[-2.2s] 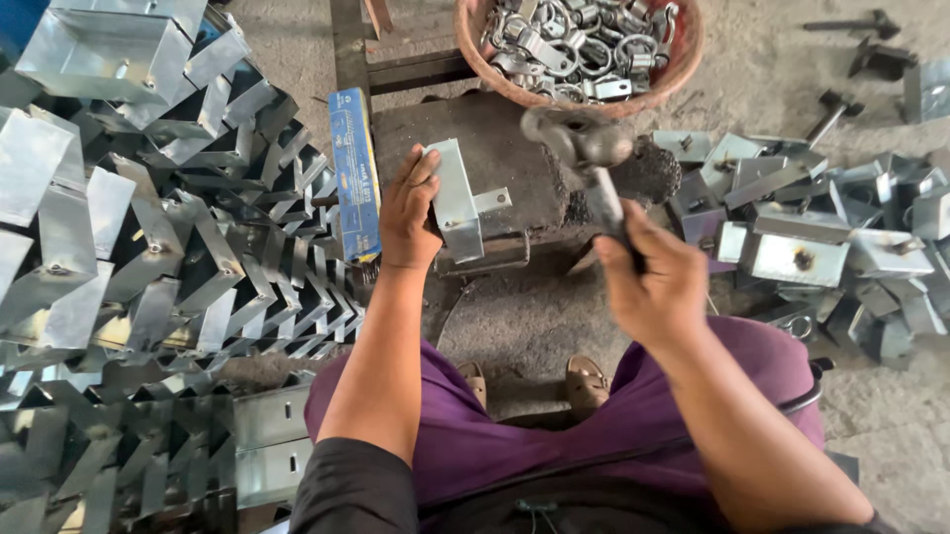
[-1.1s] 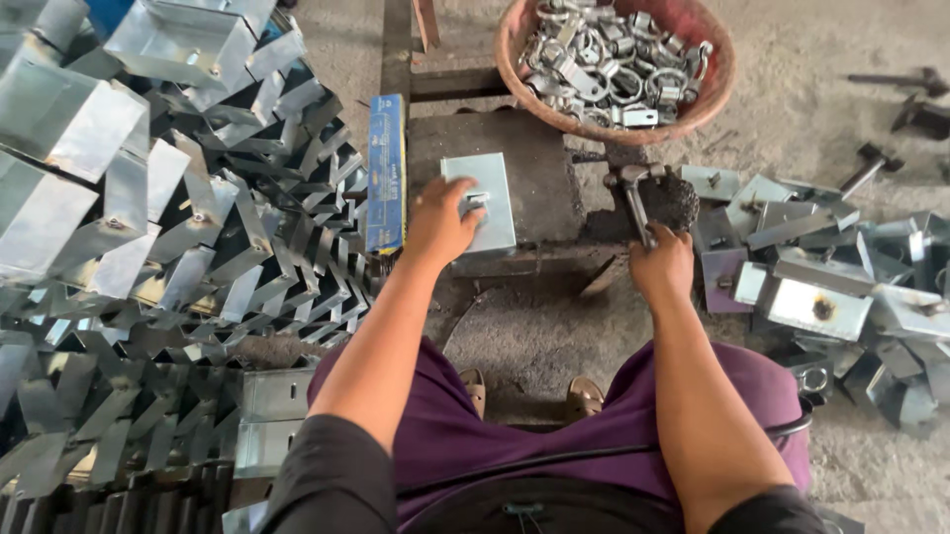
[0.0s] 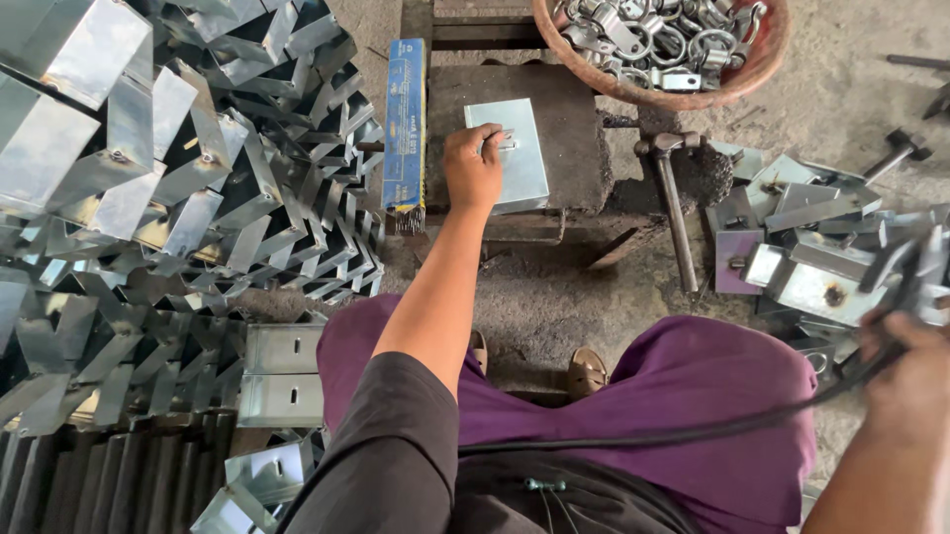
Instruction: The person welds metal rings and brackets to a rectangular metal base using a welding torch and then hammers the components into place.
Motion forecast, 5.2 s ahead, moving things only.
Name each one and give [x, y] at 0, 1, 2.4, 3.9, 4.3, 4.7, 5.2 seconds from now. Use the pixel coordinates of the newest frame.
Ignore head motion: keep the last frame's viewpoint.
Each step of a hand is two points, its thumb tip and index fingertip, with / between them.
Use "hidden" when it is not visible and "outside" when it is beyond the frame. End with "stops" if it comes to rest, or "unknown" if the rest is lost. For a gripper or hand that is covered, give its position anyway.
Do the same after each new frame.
welding electrode holder: [905, 297] [605, 216] [590, 227] [590, 219] [643, 197] [672, 182] [682, 191]
rectangular metal box: [506, 154] [496, 153] [514, 150] [507, 149] [487, 152] [487, 152] [478, 143]
left hand: [498, 136]/[496, 128] [492, 134]/[485, 129] [485, 147]/[485, 128] [488, 137]/[455, 113] [457, 129]/[433, 123] [534, 199]/[457, 170] [431, 190]/[483, 182]
right hand: [897, 320]/[939, 299] [561, 243]/[608, 217] [553, 257]/[593, 225] [552, 252]/[593, 223] [596, 207]/[656, 182] [620, 196]/[662, 176] [643, 202]/[672, 180]

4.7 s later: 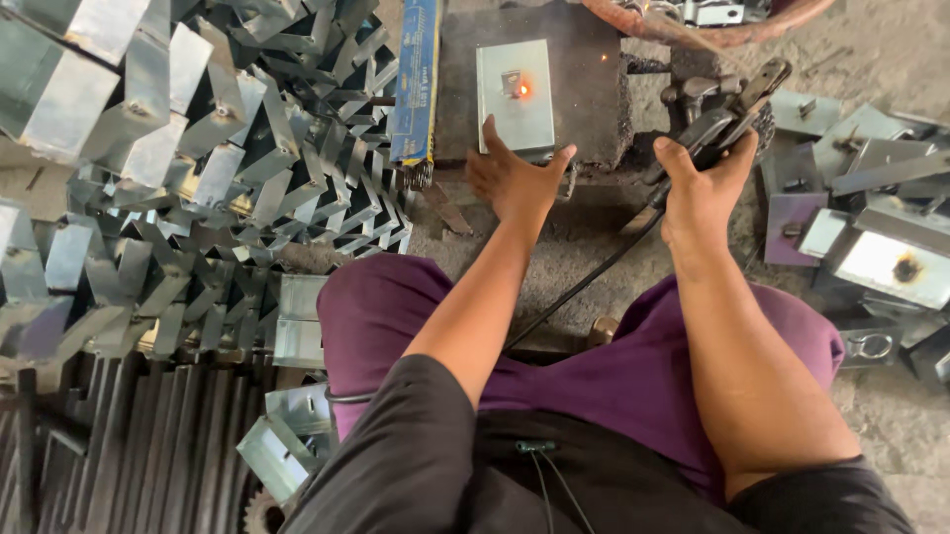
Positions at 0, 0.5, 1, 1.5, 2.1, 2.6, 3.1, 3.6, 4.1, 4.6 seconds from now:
welding electrode holder: [724, 126] [752, 142] [805, 150] [749, 151] [746, 150] [739, 156] [743, 157] [747, 149] [635, 191] [496, 201]
rectangular metal box: [515, 99] [507, 88] [547, 85] [541, 125] [545, 120] [547, 119] [551, 117] [558, 114] [567, 111] [567, 111]
left hand: [568, 150]/[486, 119] [455, 140]/[511, 131] [509, 130]/[490, 106] [490, 178]/[480, 89] [485, 167]/[480, 85] [484, 166]/[480, 88] [484, 163]/[479, 86] [493, 158]/[493, 60] [573, 270]/[568, 243] [582, 270]/[583, 258]
right hand: [662, 144]/[714, 120] [689, 149]/[725, 123] [708, 152]/[747, 130] [636, 189]/[664, 156] [641, 180]/[653, 166] [651, 177]/[655, 157] [647, 183]/[655, 166] [647, 179]/[657, 170] [597, 223]/[629, 172] [547, 228]/[555, 181]

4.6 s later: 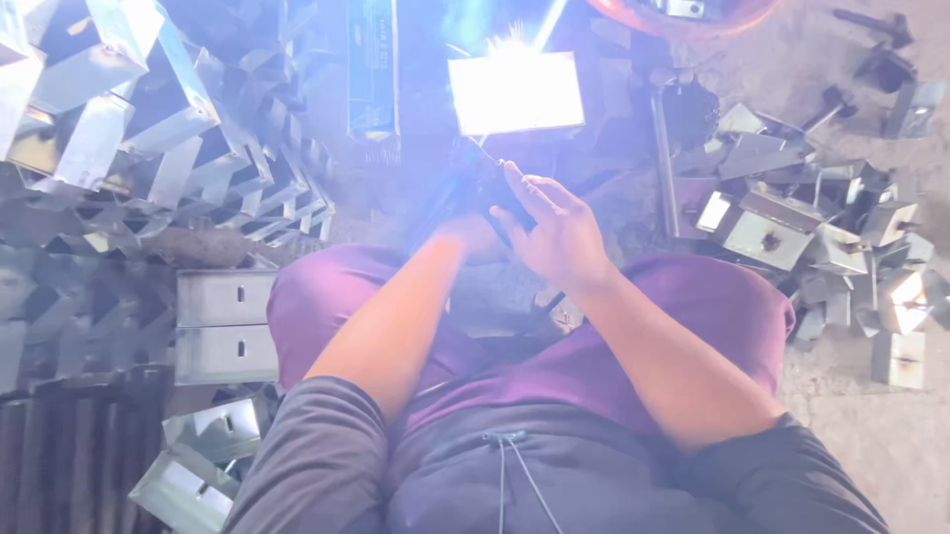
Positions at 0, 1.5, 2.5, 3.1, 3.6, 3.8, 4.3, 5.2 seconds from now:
welding electrode holder: [502, 190] [466, 186] [819, 228] [812, 361] [825, 324] stops
rectangular metal box: [515, 93] [515, 93] [515, 93] [540, 81] [847, 286] [859, 363] stops
rectangular metal box: [212, 429] [212, 429] hidden hidden hidden hidden hidden [112, 508]
left hand: [510, 258]/[510, 245] [518, 258]/[516, 233] [471, 129]/[430, 35] [542, 135]/[585, 66] [882, 333]/outside [822, 318]/[893, 253] [269, 185]/[252, 183] [206, 437]/[188, 452]
right hand: [493, 217]/[504, 167] [501, 203]/[515, 150] [851, 223]/[801, 220] [739, 339]/[726, 348] [687, 352]/[680, 367] [729, 356]/[717, 366] [769, 212]/[759, 231] [454, 204]/[461, 202]

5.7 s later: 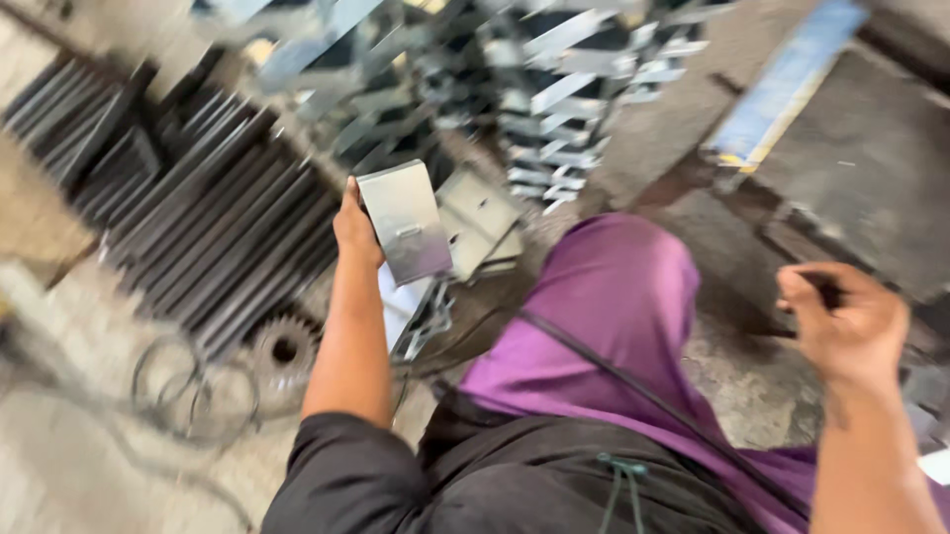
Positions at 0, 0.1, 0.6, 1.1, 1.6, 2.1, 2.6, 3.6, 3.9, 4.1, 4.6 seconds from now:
rectangular metal box: [405, 223] [462, 195] [886, 263] [855, 287] [911, 238] [925, 243] [892, 312] [873, 267] [877, 265] [875, 274] [874, 266]
metal ring with bracket: hidden hidden hidden hidden hidden outside outside [922, 241] [912, 239] stops
left hand: [349, 179]/[377, 180] [416, 138]/[441, 146] [921, 261]/[934, 263] outside outside outside outside outside outside outside/[947, 208] outside
right hand: [788, 275]/[787, 280] [800, 281]/[801, 279] [940, 335]/[932, 336] [851, 335]/[853, 329] [886, 343]/[890, 324] [895, 348]/[899, 326] [904, 338]/[906, 329] outside outside outside outside

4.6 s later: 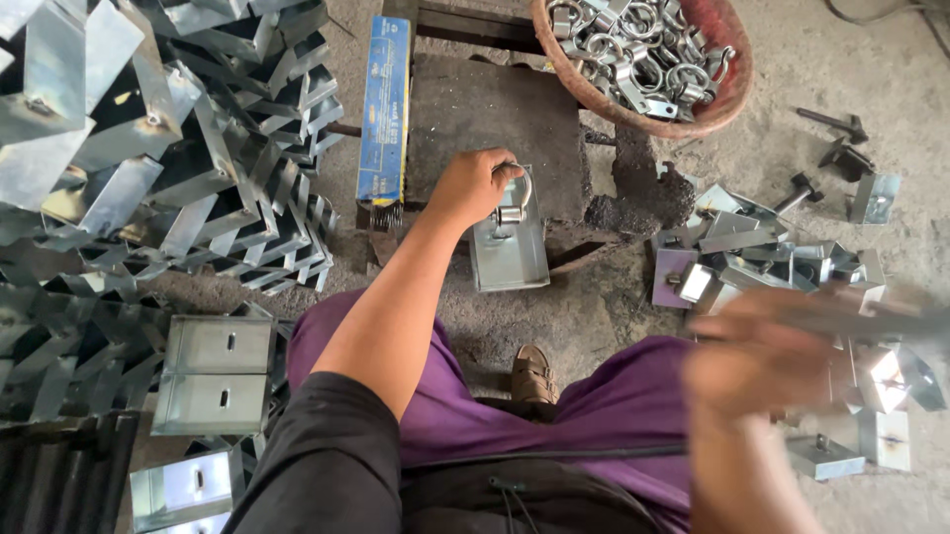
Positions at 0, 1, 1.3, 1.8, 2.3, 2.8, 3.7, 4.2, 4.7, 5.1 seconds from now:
ball-peen hammer: [861, 320] [618, 243] [683, 217] [683, 231] [712, 243] stops
welding electrode holder: [776, 424] [776, 424] [776, 424] [776, 424] [776, 424] [738, 412] [696, 244] [610, 245] [599, 247] [603, 240]
rectangular metal box: [508, 230] [513, 224] [514, 234] [516, 157] [506, 151] [508, 158] [503, 163] [500, 169] [505, 168] [511, 166]
metal ring with bracket: [511, 200] [507, 211] [509, 217] [509, 179] [509, 141] [509, 145] stops
left hand: [513, 166]/[515, 164] [503, 181]/[512, 160] [508, 193]/[500, 174] [501, 223]/[499, 219] [511, 146]/[510, 129] [512, 139]/[505, 131] [498, 146]/[496, 140] [496, 145]/[492, 138] [501, 145]/[495, 139] [493, 143]/[491, 133]
right hand: [735, 321]/[716, 307] [609, 296]/[620, 272] [670, 264]/[685, 244] [646, 260]/[658, 242] [766, 336]/[786, 328] [729, 387]/[717, 385] [656, 241]/[660, 241] [557, 267]/[593, 243] [547, 265]/[579, 243] [549, 263]/[582, 236]

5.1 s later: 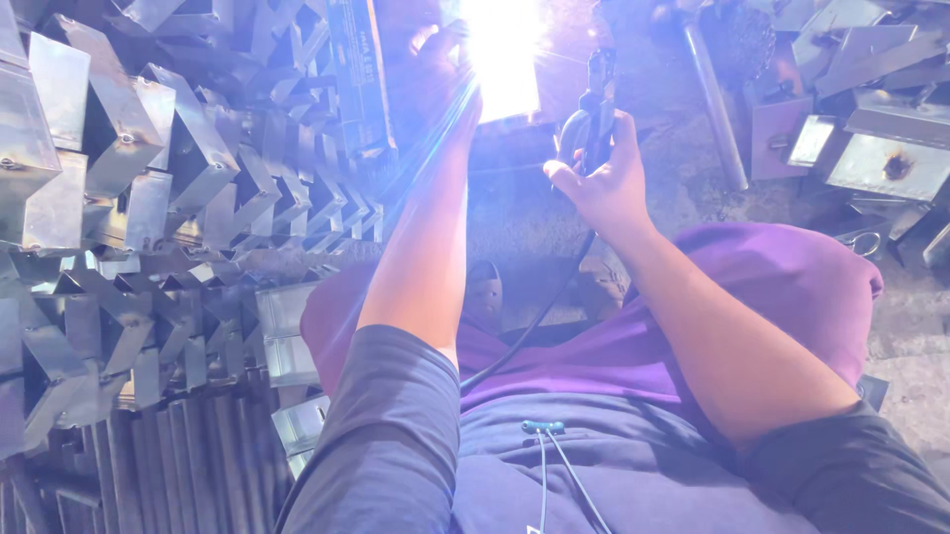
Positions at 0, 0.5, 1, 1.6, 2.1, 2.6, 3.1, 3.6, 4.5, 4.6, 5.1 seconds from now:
welding electrode holder: [594, 122] [593, 126] [607, 126] [596, 125] [593, 128] [610, 126] [594, 134] [587, 126] [684, 73] [695, 68] [629, 89]
rectangular metal box: [500, 56] [494, 57] [494, 59] [500, 59] [494, 61] [494, 66] [492, 65] [495, 64] [471, 63] stops
left hand: [469, 37]/[466, 25] [473, 38]/[469, 29] [477, 38]/[469, 30] [473, 36]/[469, 30] [474, 38]/[471, 31] [479, 43]/[470, 37] [475, 42]/[468, 37] [469, 43]/[465, 36] [449, 34]/[447, 32] [429, 38]/[430, 36] [517, 113]/[427, 91]
right hand: [551, 165]/[588, 119] [551, 168]/[587, 120] [559, 161]/[594, 119] [557, 168]/[588, 126] [550, 165]/[582, 129] [559, 154]/[596, 120] [551, 165]/[586, 126] [549, 170]/[580, 126] [631, 111]/[697, 58] [645, 106]/[730, 36] [607, 127]/[663, 81]

